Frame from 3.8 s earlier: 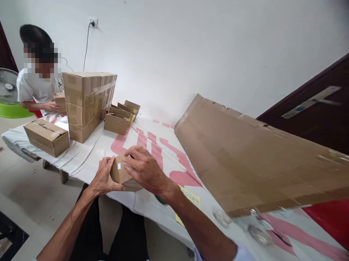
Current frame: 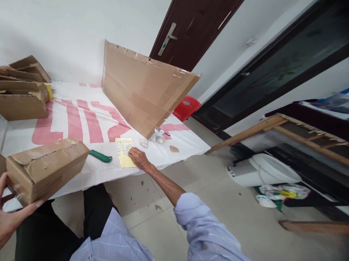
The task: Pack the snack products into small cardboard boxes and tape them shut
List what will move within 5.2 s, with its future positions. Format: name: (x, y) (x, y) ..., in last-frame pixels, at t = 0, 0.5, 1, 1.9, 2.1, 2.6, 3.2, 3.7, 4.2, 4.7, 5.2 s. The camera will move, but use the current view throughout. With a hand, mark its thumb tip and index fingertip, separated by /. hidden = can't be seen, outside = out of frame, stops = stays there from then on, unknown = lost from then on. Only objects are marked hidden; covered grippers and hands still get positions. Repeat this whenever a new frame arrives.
green utility knife: (100, 156) (100, 156) (100, 156) (100, 156) (100, 156) (100, 156) (91, 160) (91, 144) (32, 176) (40, 166) (98, 160)
small taped cardboard box: hidden (47, 171) (57, 169) (44, 175) (58, 171) (55, 177) (48, 182) (48, 183) (47, 188) (51, 185) (48, 182)
right hand: (129, 153)/(129, 157) (132, 151)/(132, 154) (129, 157)/(128, 160) (135, 154)/(132, 154) (124, 154)/(122, 153) (86, 166)/(81, 156) (89, 160)/(88, 157) (91, 146)/(90, 150) (37, 176)/(38, 178) (46, 163)/(53, 160) (99, 162)/(96, 158)

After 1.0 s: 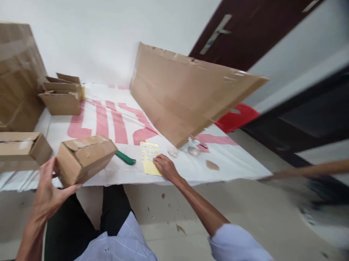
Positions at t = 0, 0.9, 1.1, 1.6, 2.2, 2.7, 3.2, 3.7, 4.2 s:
green utility knife: (125, 157) (125, 157) (125, 157) (125, 157) (114, 157) (117, 141) (69, 161) (75, 154) (120, 158)
small taped cardboard box: (86, 159) (75, 162) (87, 161) (84, 165) (79, 169) (79, 170) (78, 174) (80, 172) (78, 169)
left hand: (77, 181)/(56, 155) (68, 182)/(54, 159) (78, 184)/(58, 157) (68, 192)/(53, 163) (63, 190)/(48, 178) (64, 188)/(51, 182) (66, 188)/(55, 169) (63, 186)/(52, 167) (61, 187)/(50, 156)
right hand: (152, 161)/(151, 164) (161, 159)/(157, 158) (149, 156)/(146, 155) (113, 161)/(109, 151) (113, 156)/(112, 153) (117, 143)/(115, 147) (73, 161)/(73, 164) (79, 152)/(85, 150) (121, 160)/(119, 156)

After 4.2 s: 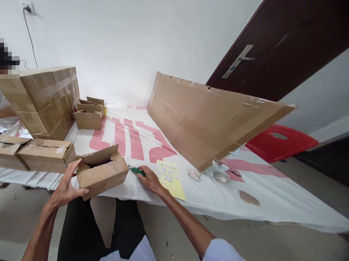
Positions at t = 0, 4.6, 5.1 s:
right hand: (139, 174)/(137, 170) (199, 158)/(196, 160) (197, 162)/(194, 165)

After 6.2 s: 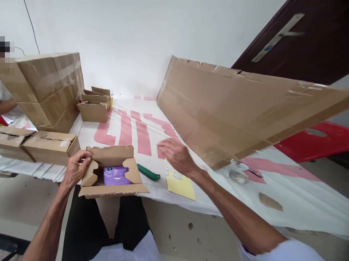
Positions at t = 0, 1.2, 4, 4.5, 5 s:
purple snack packet: (116, 176) (113, 168) (109, 102) (104, 132) (111, 123)
left hand: (91, 158)/(91, 158) (89, 158)/(94, 150) (92, 108)/(99, 97) (101, 135)/(101, 126) unknown
right hand: (160, 148)/(155, 150) (117, 162)/(117, 165) (125, 102)/(117, 94) (122, 137)/(115, 131) (115, 127)/(115, 122)

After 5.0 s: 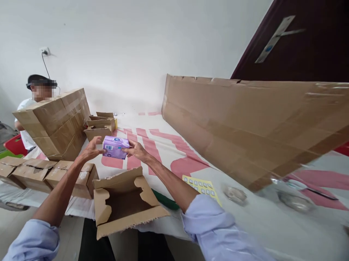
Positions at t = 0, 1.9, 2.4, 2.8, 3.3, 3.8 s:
green utility knife: (165, 200) (165, 200) (165, 200) (159, 197) (170, 208) (170, 208)
small taped cardboard box: (125, 203) hidden (97, 150) stops
small taped cardboard box: (71, 179) (77, 179) (113, 191) (114, 193) (115, 197) (107, 205)

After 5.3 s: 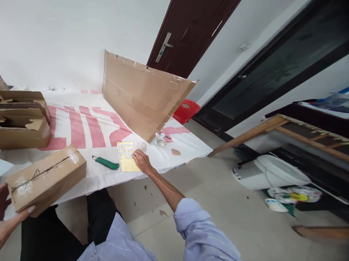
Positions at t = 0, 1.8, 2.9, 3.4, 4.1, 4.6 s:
green utility knife: (106, 163) (106, 163) (106, 163) (103, 167) (105, 165) (41, 175)
small taped cardboard box: (48, 179) (50, 185) (47, 179) (54, 182) (55, 185) (55, 188)
white paper sheet: (4, 167) hidden (105, 132) (106, 138) stops
right hand: (133, 155)/(133, 159) (86, 152)/(81, 136) (120, 133)/(121, 133) (104, 164)/(104, 160) (110, 164)/(109, 164) (50, 172)/(57, 171)

